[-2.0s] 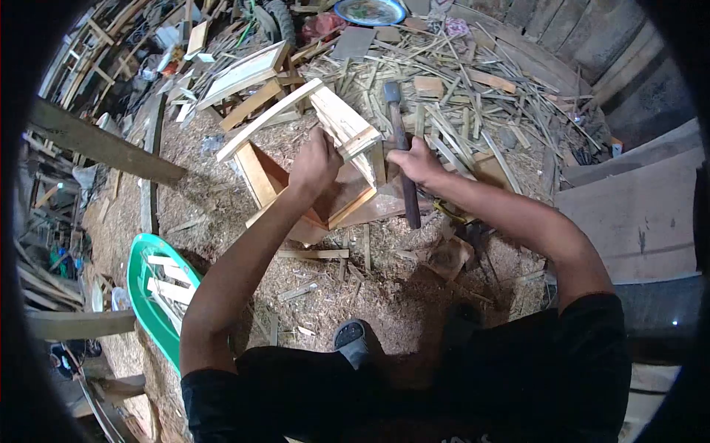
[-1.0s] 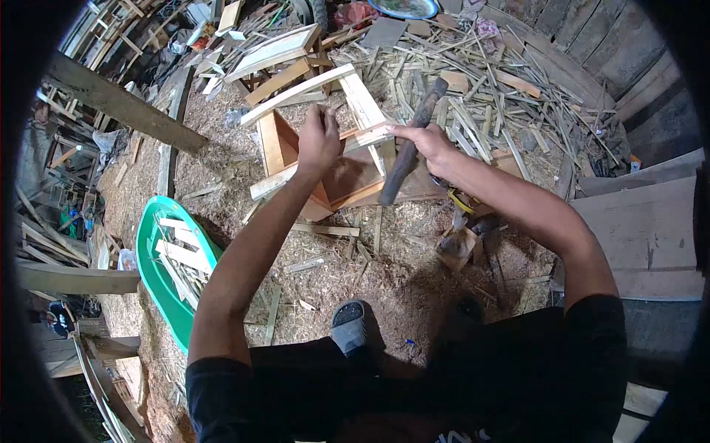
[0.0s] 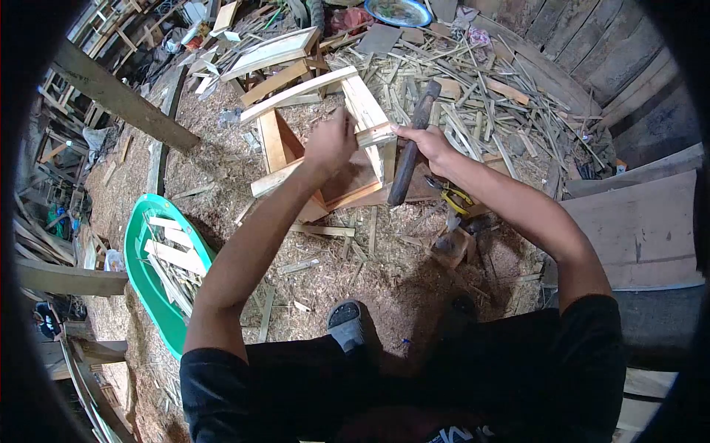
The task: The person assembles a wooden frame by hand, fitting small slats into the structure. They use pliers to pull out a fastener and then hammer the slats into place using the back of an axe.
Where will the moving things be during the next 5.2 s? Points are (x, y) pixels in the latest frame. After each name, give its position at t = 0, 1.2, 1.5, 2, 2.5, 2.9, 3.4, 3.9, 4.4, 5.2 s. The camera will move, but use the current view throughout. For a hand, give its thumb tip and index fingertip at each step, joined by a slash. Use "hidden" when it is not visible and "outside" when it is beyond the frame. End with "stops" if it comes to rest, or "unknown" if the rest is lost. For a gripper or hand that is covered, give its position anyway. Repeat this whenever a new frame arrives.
left hand: (353, 121)/(344, 119) (362, 128)/(351, 122) (363, 126)/(354, 121) (368, 131)/(358, 124) (371, 119)/(366, 120) (376, 124)/(369, 124) (369, 112)/(365, 114) (386, 123)/(389, 118) (386, 127)/(386, 123) (390, 133)/(390, 131)

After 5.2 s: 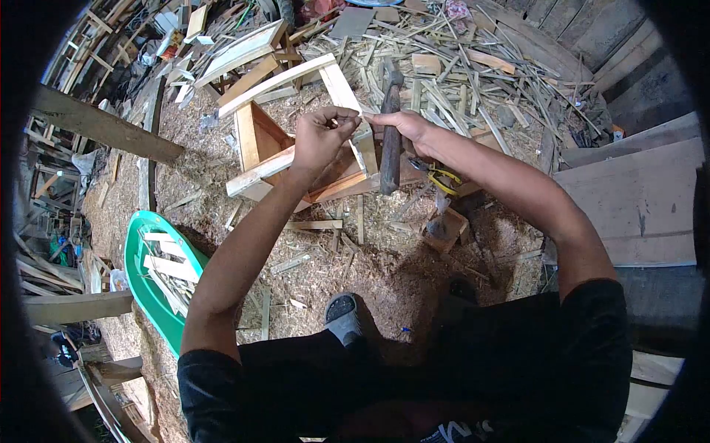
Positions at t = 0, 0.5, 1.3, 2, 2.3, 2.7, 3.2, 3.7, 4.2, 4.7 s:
axe with dark wooden handle: (392, 115) (392, 115) (392, 116) (413, 85) (412, 80) (401, 94) (392, 100) (392, 99) (394, 93) (390, 103)
left hand: (358, 121)/(357, 118) (359, 121)/(358, 117) (359, 122)/(360, 116) (359, 121)/(359, 114) (359, 121)/(359, 107) (361, 122)/(338, 84) (359, 122)/(330, 79) stops
right hand: (365, 115)/(366, 129) (366, 116)/(367, 125) (368, 119)/(368, 125) (394, 83)/(403, 81) (399, 98)/(407, 82) (409, 119)/(412, 90) (413, 122)/(408, 93) (416, 122)/(412, 94) (415, 113)/(409, 84) (419, 125)/(412, 98)

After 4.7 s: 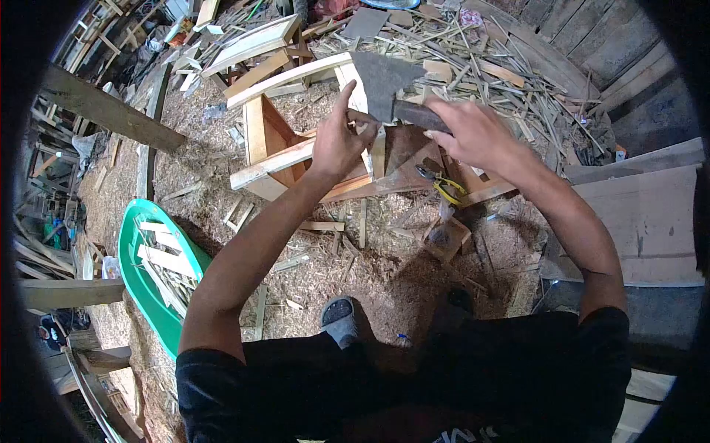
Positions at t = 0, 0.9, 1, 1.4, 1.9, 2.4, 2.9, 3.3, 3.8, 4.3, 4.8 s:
left hand: (375, 127)/(351, 80) (371, 125)/(369, 112) (373, 123)/(373, 118) (378, 127)/(375, 125) (373, 128)/(372, 125) (374, 127)/(371, 124) (374, 131)/(365, 116) (373, 140)/(370, 120) (373, 141)/(369, 121) (373, 139)/(365, 113) (373, 139)/(366, 122)
right hand: (436, 134)/(431, 107) (435, 131)/(435, 105) (433, 132)/(435, 106) (431, 131)/(433, 102) (424, 125)/(427, 102) (429, 131)/(434, 113) (431, 125)/(431, 102) (426, 130)/(426, 106) (427, 128)/(427, 105) (426, 123)/(426, 100) (426, 129)/(428, 106)

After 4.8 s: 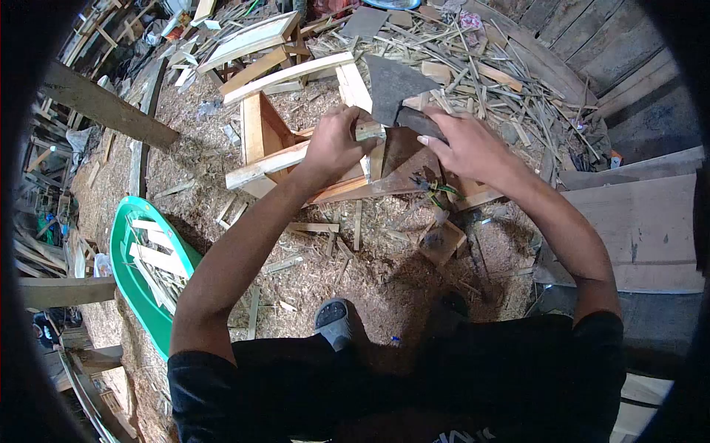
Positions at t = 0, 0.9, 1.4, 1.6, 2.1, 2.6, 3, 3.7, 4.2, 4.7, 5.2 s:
axe with dark wooden handle: (414, 117) (412, 117) (415, 114) (418, 106) (410, 109) (410, 116) (411, 112) (409, 115) (414, 102) (411, 111) (409, 118)
left hand: (373, 141)/(366, 124) (370, 141)/(364, 124) (380, 128)/(365, 123) (378, 128)/(363, 126) (378, 128)/(362, 120) (379, 128)/(361, 125) (377, 128)/(363, 124) (378, 128)/(361, 125) (377, 128)/(363, 123) (378, 128)/(363, 122) (375, 140)/(367, 119)
right hand: (427, 134)/(430, 110) (430, 137)/(432, 114) (428, 136)/(429, 110) (432, 129)/(432, 102) (428, 130)/(425, 107) (429, 134)/(424, 106) (429, 130)/(425, 106) (426, 140)/(428, 114) (427, 125)/(423, 97) (425, 134)/(426, 109) (424, 139)/(426, 119)

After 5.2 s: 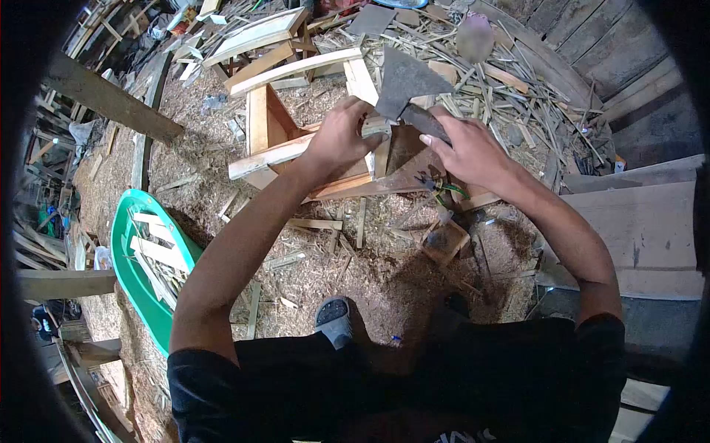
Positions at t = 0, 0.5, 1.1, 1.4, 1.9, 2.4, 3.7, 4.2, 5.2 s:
axe with dark wooden handle: (417, 115) (419, 104) (417, 118) (424, 99) (417, 122) (416, 114) (418, 109) stops
left hand: (382, 136)/(374, 115) (380, 137)/(373, 117) (379, 136)/(371, 118) (379, 135)/(370, 118) (380, 135)/(370, 118) (378, 135)/(370, 118) (384, 121)/(368, 119) stops
right hand: (432, 136)/(434, 117) (436, 128)/(436, 105) (434, 135)/(434, 112) (435, 123)/(435, 97) (431, 138)/(432, 114) stops

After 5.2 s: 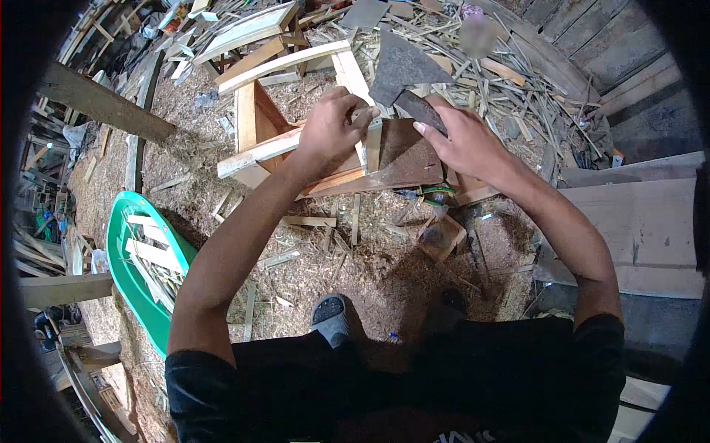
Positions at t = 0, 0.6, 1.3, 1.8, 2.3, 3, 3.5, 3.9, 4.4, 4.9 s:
axe with dark wooden handle: (414, 103) (408, 92) (414, 88) (419, 85) (418, 85) (415, 103) (416, 130) (417, 123) (415, 120) (416, 115)
left hand: (374, 116)/(363, 112) (377, 129)/(363, 110) (374, 126)/(363, 110) (374, 125)/(364, 108) (372, 124)/(364, 107) (375, 125)/(357, 113) (367, 129)/(364, 109) stops
right hand: (423, 125)/(427, 108) (423, 114)/(426, 95) (429, 114)/(431, 102) (428, 110)/(432, 89) (425, 113)/(428, 91) (426, 125)/(429, 106) (434, 138)/(410, 110) (442, 132)/(412, 103) (424, 128)/(408, 103) (421, 129)/(408, 101)

